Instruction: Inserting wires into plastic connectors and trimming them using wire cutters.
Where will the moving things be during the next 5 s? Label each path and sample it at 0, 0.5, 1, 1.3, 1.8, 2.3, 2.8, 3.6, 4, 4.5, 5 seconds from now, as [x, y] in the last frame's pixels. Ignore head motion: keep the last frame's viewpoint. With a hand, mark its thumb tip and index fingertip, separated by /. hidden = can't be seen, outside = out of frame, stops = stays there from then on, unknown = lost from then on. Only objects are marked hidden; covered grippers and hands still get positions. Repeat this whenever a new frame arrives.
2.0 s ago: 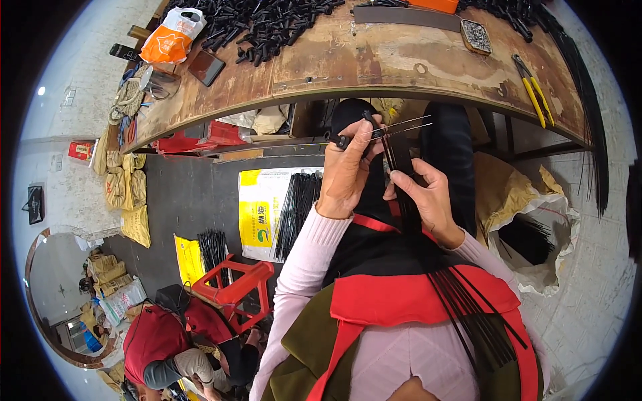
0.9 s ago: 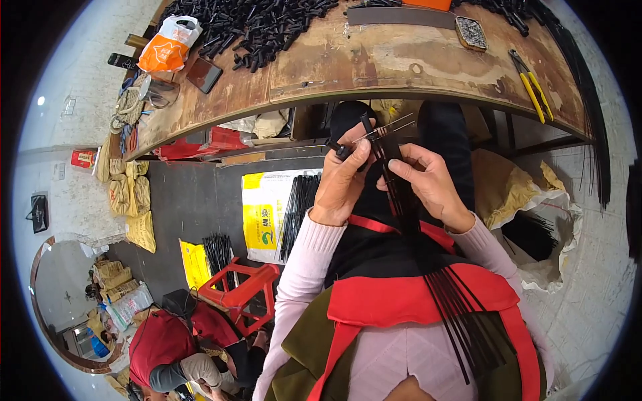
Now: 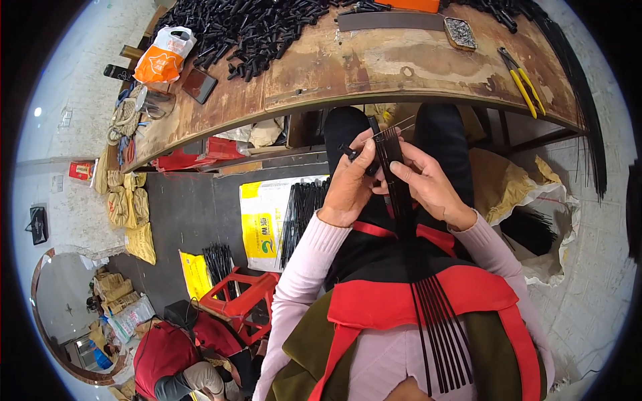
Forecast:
bundle of black metal ribs: [404, 223] [405, 230] [413, 231] [414, 234] [411, 232] [412, 235] [412, 235] [409, 234] [409, 226] [407, 216] [379, 182]
black plastic connector: [350, 152] [372, 124] [384, 125] [382, 125] [376, 120] [375, 119] [381, 121] [368, 124] [375, 120] [371, 120] [344, 108]
thin bent silver wire: [387, 132] [393, 144] [407, 140] [404, 141] [402, 138] [403, 137] [404, 137] [400, 138] [402, 134] [401, 134] [381, 123]
left hand: [366, 140]/[382, 132] [394, 113]/[414, 118] [385, 123]/[390, 110] [383, 125]/[383, 109] [378, 125]/[373, 113] [374, 123]/[372, 110] [379, 129]/[381, 110] [374, 149]/[354, 106] [380, 148]/[379, 120] [375, 154]/[374, 132] [351, 141]/[347, 115]
right hand: [392, 164]/[379, 150] [395, 175]/[383, 157] [405, 175]/[391, 153] [404, 177]/[390, 153] [400, 174]/[387, 151] [400, 173]/[386, 151] [403, 172]/[389, 149] [396, 173]/[380, 155] [400, 170]/[383, 152] [396, 173]/[377, 155] [377, 160]/[369, 139]

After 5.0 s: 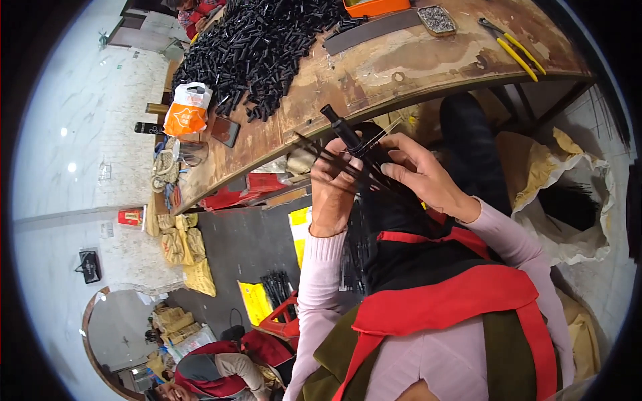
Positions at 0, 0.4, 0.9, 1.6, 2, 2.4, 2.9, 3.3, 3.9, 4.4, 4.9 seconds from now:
bundle of black metal ribs: [391, 190] [377, 180] [370, 177] [371, 174] [375, 183] [374, 173] [368, 177] [374, 175] [370, 177] [371, 176] [365, 174]
black plastic connector: [343, 130] [336, 125] [328, 124] [332, 120] [331, 126] [336, 111] [332, 105] [337, 106] [340, 114] [345, 112] [344, 124]
thin bent silver wire: [380, 135] [368, 131] [361, 126] [363, 121] [363, 126] [370, 115] [365, 117] [368, 117] [372, 125] [375, 127] [374, 136]
left hand: [355, 159]/[349, 135] [347, 152]/[345, 128] [340, 158]/[338, 125] [346, 147]/[345, 123] [348, 151]/[349, 129] [347, 136]/[351, 120] [368, 141]/[356, 131] [366, 141]/[361, 130] [378, 141]/[374, 134] [384, 140]/[382, 134] [380, 146]/[381, 141]
right hand: [385, 170]/[375, 152] [377, 164]/[367, 155] [369, 160]/[366, 154] [373, 156]/[367, 151] [373, 162]/[367, 156] [377, 156]/[373, 148] [373, 152]/[374, 141] [376, 149]/[377, 139] [379, 154]/[383, 139] [390, 152]/[384, 141] [385, 155]/[368, 147]

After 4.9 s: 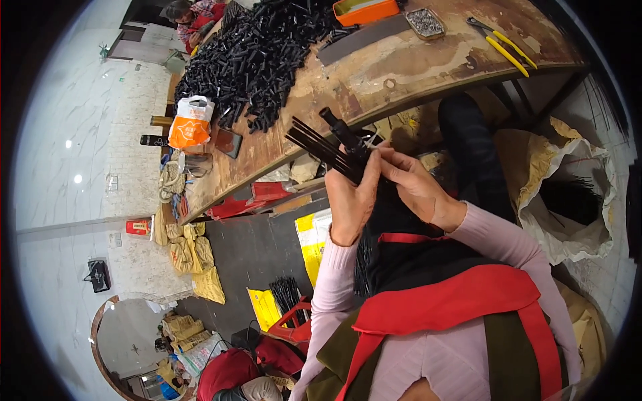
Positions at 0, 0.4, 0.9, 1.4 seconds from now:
bundle of black metal ribs: [363, 178] [373, 173] [366, 168] [365, 164]
right hand: [382, 160]/[366, 152] [389, 158]/[374, 150] [386, 155]/[373, 144] [461, 134]/[456, 114]

